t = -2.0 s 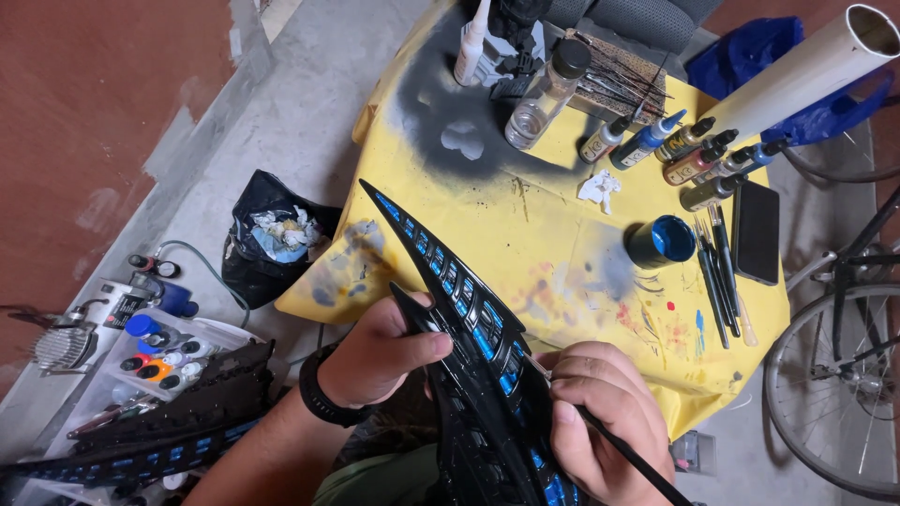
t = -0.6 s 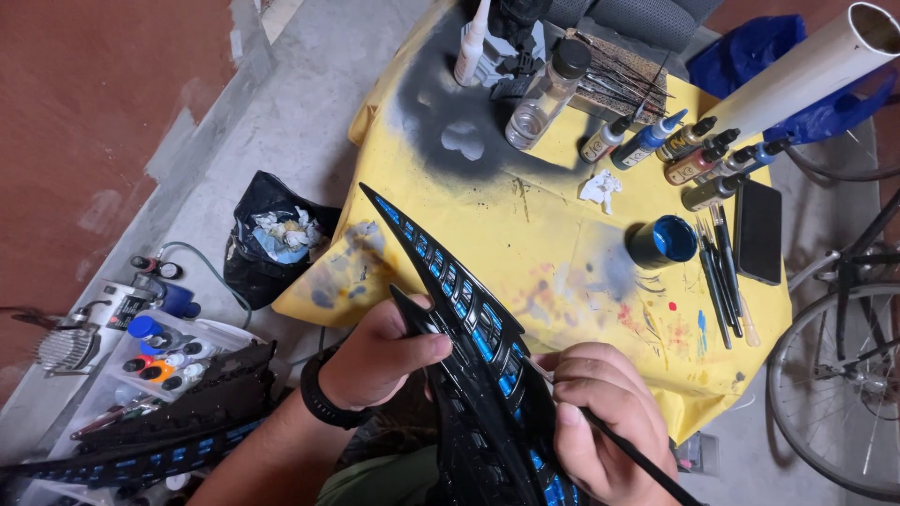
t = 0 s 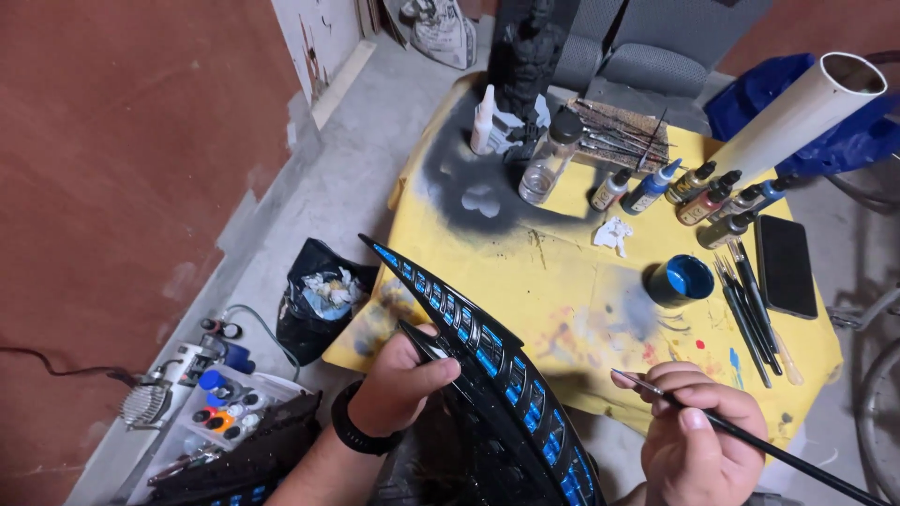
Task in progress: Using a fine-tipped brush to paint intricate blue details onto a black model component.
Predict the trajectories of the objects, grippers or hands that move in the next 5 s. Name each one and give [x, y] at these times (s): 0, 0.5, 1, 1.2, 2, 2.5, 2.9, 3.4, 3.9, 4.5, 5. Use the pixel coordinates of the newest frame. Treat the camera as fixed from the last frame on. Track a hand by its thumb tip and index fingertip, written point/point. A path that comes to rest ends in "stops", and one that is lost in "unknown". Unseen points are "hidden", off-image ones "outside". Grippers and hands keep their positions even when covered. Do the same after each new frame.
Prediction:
black wing-shaped model part with blue details: [492, 391] [499, 388] [499, 386] [501, 386] [501, 384] [506, 386] [541, 385] [537, 385] [527, 385] stops
fine-tipped black paintbrush: [745, 437] [756, 434] [747, 428] [746, 427] [728, 421] [729, 420] [665, 429] [633, 424] [609, 427] [604, 427] [601, 425]
left hand: [458, 364]/[438, 368] [468, 362]/[462, 358] [473, 369]/[466, 364] [474, 371]/[458, 370] [478, 374]/[469, 371] [485, 383]/[498, 364] [527, 409]/[536, 396] [531, 416]/[554, 392] [526, 409]/[532, 401] stops
right hand: [690, 413]/[682, 402] [707, 414]/[706, 401] [707, 413]/[703, 402] [705, 411]/[701, 398] [705, 410]/[699, 399] [702, 413]/[695, 398] [603, 396]/[612, 388] [570, 380]/[576, 371] [546, 373]/[555, 368] [539, 368]/[551, 363] [537, 367]/[547, 363]

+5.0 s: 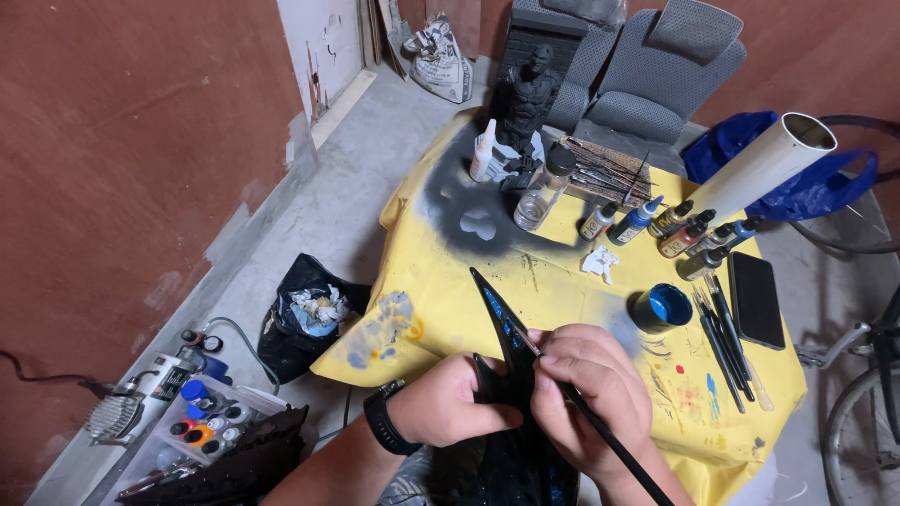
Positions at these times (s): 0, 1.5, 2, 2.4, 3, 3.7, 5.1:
black wing-shaped model part with blue details: [519, 395] [519, 395] [526, 396] [523, 395] [520, 394] [520, 394] [500, 369]
fine-tipped black paintbrush: [598, 423] [602, 422] [635, 426] [622, 425] [614, 426] [611, 424] [760, 430]
left hand: [519, 415]/[530, 406] [519, 414]/[532, 402] [522, 412]/[534, 404] [520, 410]/[527, 404] [518, 409]/[521, 403] [517, 409]/[526, 400] [472, 331]/[475, 327]
right hand: [539, 369]/[548, 365] [543, 367]/[552, 363] [563, 375]/[567, 367] [556, 373]/[561, 365] [550, 375]/[557, 366] [548, 371]/[556, 364] [703, 389]/[703, 378]

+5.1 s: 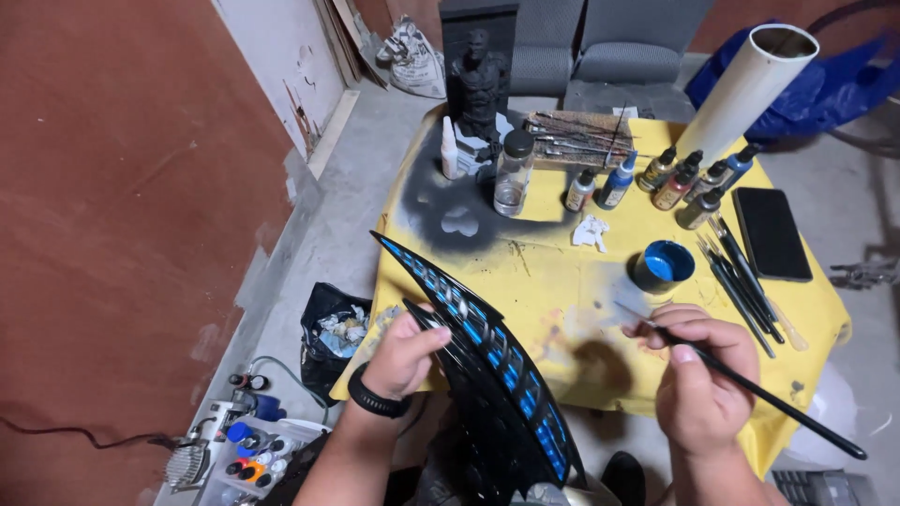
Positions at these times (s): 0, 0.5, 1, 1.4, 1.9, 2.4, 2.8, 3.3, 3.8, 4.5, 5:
black wing-shaped model part with blue details: [485, 363] [468, 317] [475, 310] [475, 308] [471, 305] [467, 300] [467, 304] [469, 313] stops
fine-tipped black paintbrush: [742, 381] [778, 383] [765, 356] [752, 357] [744, 355] [739, 356] [738, 356] [745, 358] [742, 359] [731, 355] [730, 353]
left hand: [452, 332]/[453, 327] [415, 271]/[425, 268] [418, 272]/[427, 261] [420, 272]/[429, 255] [413, 270]/[425, 265] [412, 269]/[425, 270] [412, 277]/[424, 264] [402, 282]/[412, 255] [389, 292]/[398, 257] [398, 305]/[410, 272] [412, 309]/[412, 272]
right hand: [679, 348]/[678, 337] [731, 362]/[725, 359] [718, 341]/[716, 340] [706, 344]/[706, 340] stops

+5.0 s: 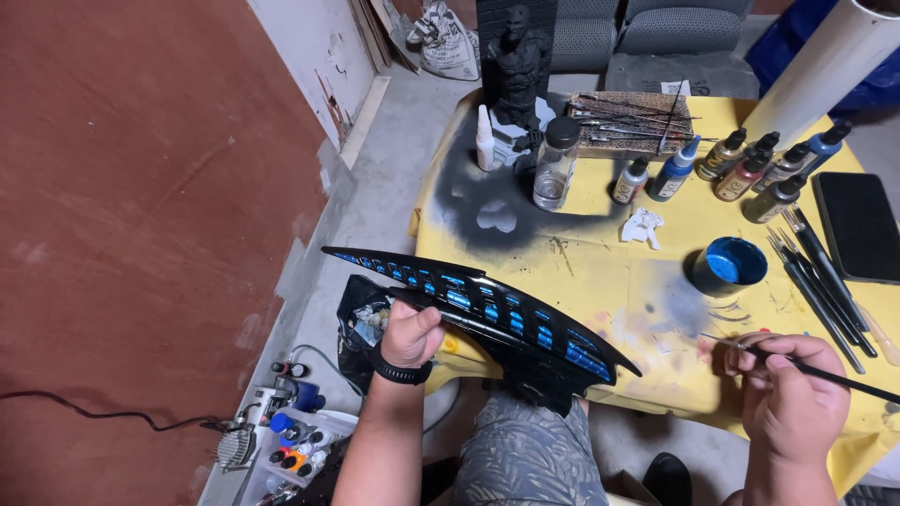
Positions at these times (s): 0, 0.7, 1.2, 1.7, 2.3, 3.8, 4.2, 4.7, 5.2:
black wing-shaped model part with blue details: [495, 318] [488, 343] [508, 316] [503, 338] [509, 343] [523, 365] [525, 359] stops
fine-tipped black paintbrush: [804, 367] [878, 366] [796, 270] [791, 273] [707, 402] [602, 433] [614, 429] [607, 406] [604, 410]
left hand: [439, 311]/[440, 271] [427, 365]/[416, 295] [470, 376]/[435, 345] [479, 387]/[449, 361] [504, 392]/[492, 361] [506, 428]/[509, 392] [509, 427]/[515, 396] [514, 432]/[497, 392] [514, 432]/[492, 396]
right hand: [769, 357]/[768, 354] [822, 340]/[821, 332] [771, 264]/[767, 263] [763, 267]/[764, 264] [670, 393]/[670, 374] [566, 422]/[571, 416] [570, 414]/[575, 408] [564, 395]/[568, 391] [557, 392]/[562, 388]

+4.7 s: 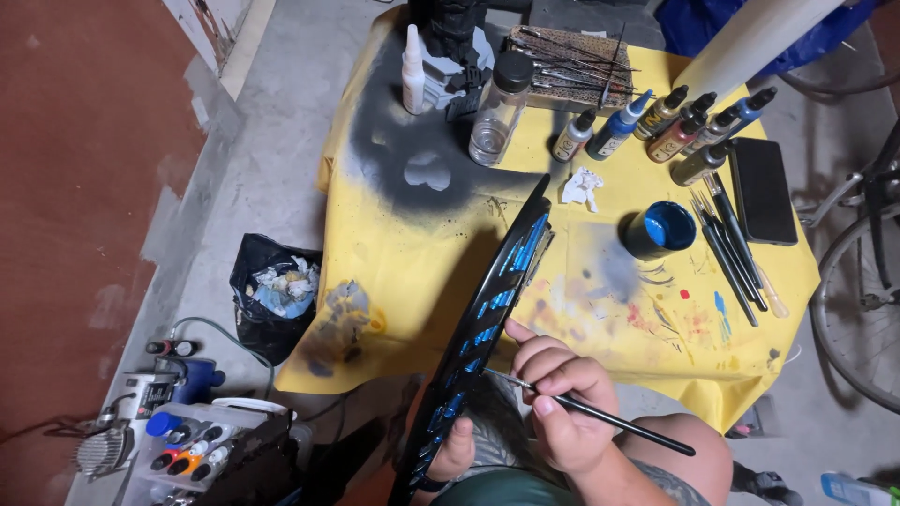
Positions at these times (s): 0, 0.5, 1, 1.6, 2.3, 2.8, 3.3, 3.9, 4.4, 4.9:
right hand: [541, 399]/[543, 392] [532, 395]/[536, 389] [522, 396]/[526, 388] [524, 393]/[526, 388] [521, 396]/[524, 389] [520, 395]/[523, 388] [517, 398]/[521, 393] [519, 395]/[523, 391] stops

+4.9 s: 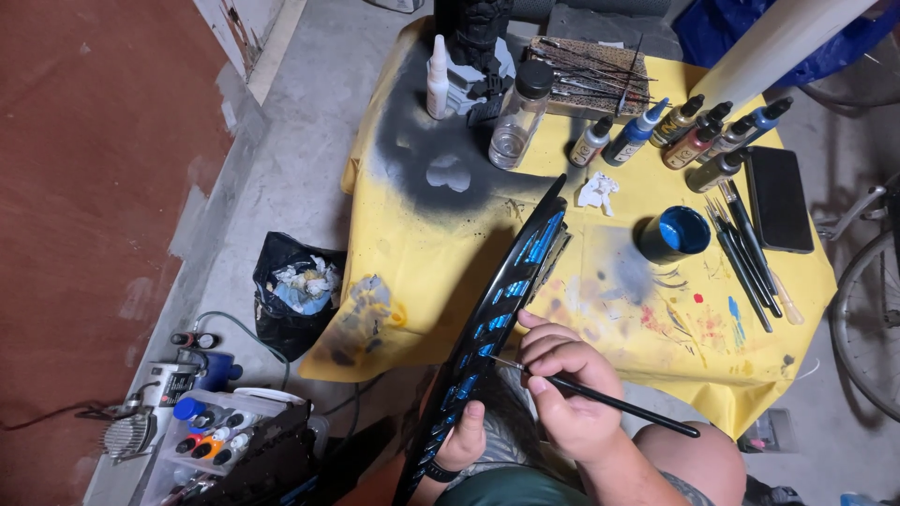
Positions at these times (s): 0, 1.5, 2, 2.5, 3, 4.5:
black wing-shaped model part with blue details: [491, 326] [490, 328] [489, 326] [484, 345] [477, 359] [479, 350]
fine-tipped black paintbrush: [595, 396] [599, 389] [597, 386] [587, 420] [569, 450] [563, 432]
left hand: [477, 408]/[456, 367] [476, 407]/[456, 370] [474, 407]/[451, 373] [469, 415]/[475, 380] [466, 419]/[471, 382] [465, 416]/[466, 380]
right hand: [536, 377]/[537, 375] [545, 372]/[547, 368] [544, 371]/[545, 367] [537, 411]/[543, 405] [510, 433]/[517, 427] [511, 419]/[515, 414]

